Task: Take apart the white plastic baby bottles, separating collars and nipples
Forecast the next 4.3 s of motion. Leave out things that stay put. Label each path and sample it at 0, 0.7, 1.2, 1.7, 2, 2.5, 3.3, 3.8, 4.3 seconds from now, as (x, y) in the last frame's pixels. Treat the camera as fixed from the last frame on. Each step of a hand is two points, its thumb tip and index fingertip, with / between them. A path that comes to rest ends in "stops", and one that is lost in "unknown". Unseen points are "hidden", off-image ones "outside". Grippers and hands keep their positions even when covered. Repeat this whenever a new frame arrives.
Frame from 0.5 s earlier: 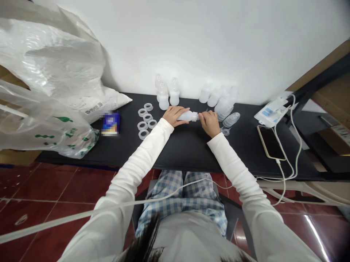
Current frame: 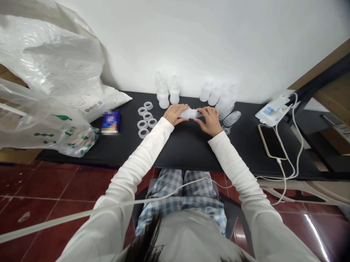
white plastic baby bottle: (185, 114) (185, 113) (185, 113) (183, 113) (183, 112) (184, 112) (183, 119) (185, 121) (188, 118)
clear bottle cap: (226, 111) (226, 111) (226, 111) (227, 111) (228, 110) (207, 110) (200, 116) stops
left hand: (189, 120)/(189, 108) (185, 114)/(190, 111) (185, 116)/(189, 109) (189, 117)/(185, 106) (188, 116)/(184, 105) (187, 116)/(188, 106) (189, 124)/(190, 111) (192, 127)/(192, 113) (192, 123)/(193, 111)
right hand: (194, 118)/(196, 111) (199, 109)/(193, 123) (193, 115)/(197, 113) (230, 103)/(231, 97) (230, 103)/(230, 103) (214, 107)/(210, 101) (201, 117)/(196, 112) (200, 111)/(196, 114) (200, 109)/(198, 112)

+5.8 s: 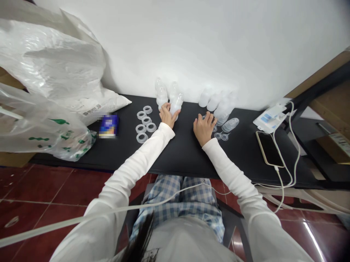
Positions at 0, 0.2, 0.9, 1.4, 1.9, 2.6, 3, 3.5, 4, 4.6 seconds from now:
clear bottle cap: (179, 99) (176, 95) stops
white plastic collar ring: (147, 110) (147, 110) (147, 113) (146, 115) (185, 117) (190, 117) stops
clear silicone nipple: (205, 118) (205, 118) (198, 115) (195, 117) (192, 123) (194, 118) (192, 120) (189, 122) stops
left hand: (179, 110)/(169, 104) (177, 111)/(170, 104) (154, 109)/(150, 103) (163, 108)/(158, 106) (181, 109)/(181, 114) (192, 117)/(190, 114) (191, 118)/(190, 115) (189, 120)/(190, 117) (188, 120)/(188, 116) (188, 123)/(186, 121)
right hand: (197, 119)/(197, 117) (199, 119)/(200, 118) (198, 117)/(197, 112) (196, 115)/(194, 111) (192, 122)/(190, 119) (192, 117)/(193, 115) (190, 118)/(191, 115) (187, 119)/(191, 121) (187, 119)/(191, 119) (188, 122)/(189, 118)

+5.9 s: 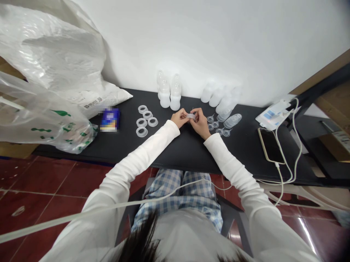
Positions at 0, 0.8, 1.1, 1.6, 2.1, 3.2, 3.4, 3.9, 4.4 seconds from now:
white plastic collar ring: (191, 116) (192, 115) (192, 114) (192, 114) (191, 115) (189, 115) (195, 114) (230, 111) (211, 108)
clear silicone nipple: (190, 116) (191, 117) (191, 116) (191, 117) (191, 117) (193, 111) (197, 113) (232, 111) (215, 109)
white plastic baby bottle: (206, 95) (206, 95) (206, 95) (206, 95) (206, 95) (206, 95) (206, 95) (206, 93) (201, 102)
left hand: (190, 120)/(186, 117) (192, 116)/(186, 117) (190, 115)/(186, 117) (193, 113)/(185, 119) (193, 114)/(186, 118) (191, 115)/(188, 113) (191, 117)/(190, 112) (205, 100)/(202, 90) (202, 110)/(197, 103)
right hand: (190, 118)/(192, 113) (191, 113)/(191, 113) (190, 113)/(191, 114) (191, 113)/(190, 116) (191, 113)/(191, 115) (192, 113)/(192, 111) (195, 111)/(199, 112) (228, 106)/(229, 106) (214, 107)/(217, 106)

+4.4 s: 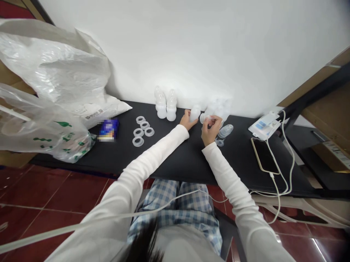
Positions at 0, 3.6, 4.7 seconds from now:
white plastic collar ring: (203, 119) (185, 125) (190, 125)
clear silicone nipple: (208, 120) (191, 127) (194, 125)
white plastic baby bottle: (195, 114) (174, 124) (177, 124)
left hand: (197, 120)/(192, 114) (174, 113)/(170, 120) (180, 122)/(175, 118)
right hand: (206, 118)/(209, 117) (186, 127)/(188, 122) (187, 129)/(189, 123)

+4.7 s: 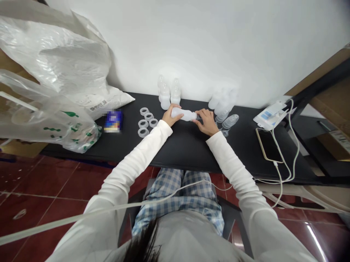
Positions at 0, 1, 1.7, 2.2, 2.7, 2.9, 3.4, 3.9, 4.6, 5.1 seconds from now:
white plastic collar ring: (194, 116) (197, 114) (191, 113) (193, 121) (194, 121) (195, 121) (183, 108) (153, 97) stops
white plastic baby bottle: (182, 114) (186, 115) (179, 113) (182, 119) (184, 119) (184, 119) (175, 114) (154, 102) stops
clear bottle cap: (222, 116) (222, 116) (226, 111) (201, 122) (202, 120) (201, 121) (188, 105) (152, 87) stops
white plastic collar ring: (154, 123) (154, 123) (154, 123) (154, 123) (154, 123) (154, 123) (154, 123) (154, 123) (170, 122) (185, 117)
left hand: (185, 113)/(179, 109) (187, 121)/(186, 112) (176, 106)/(174, 109) (180, 106)/(178, 115) unknown
right hand: (192, 120)/(193, 114) (203, 112)/(200, 109) (222, 104)/(220, 103) (196, 120)/(198, 118) (203, 115)/(201, 117) (204, 115)/(200, 118) (199, 117)/(197, 115) (200, 117)/(200, 118) (207, 120)/(202, 116) (207, 116)/(201, 113)

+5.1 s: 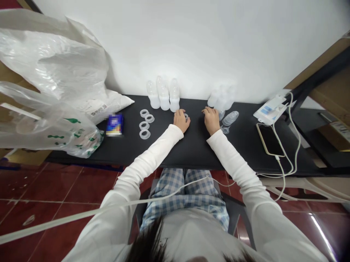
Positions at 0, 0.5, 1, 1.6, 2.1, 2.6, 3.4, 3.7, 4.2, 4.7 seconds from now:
white plastic collar ring: (185, 116) (186, 114) (184, 114) (187, 116) (191, 117) stops
clear silicone nipple: (205, 114) (197, 120) (196, 118) (191, 117) stops
left hand: (188, 118)/(185, 113) (182, 108)/(183, 112) (180, 107)/(181, 111) (190, 111)/(186, 113) (195, 115)/(191, 114) (194, 115)/(190, 115) (191, 117)/(188, 114) stops
right hand: (207, 114)/(200, 112) (198, 120)/(192, 119) (197, 116)/(192, 115) (192, 116)/(191, 115) (194, 115)/(196, 114) (191, 115)/(192, 115) stops

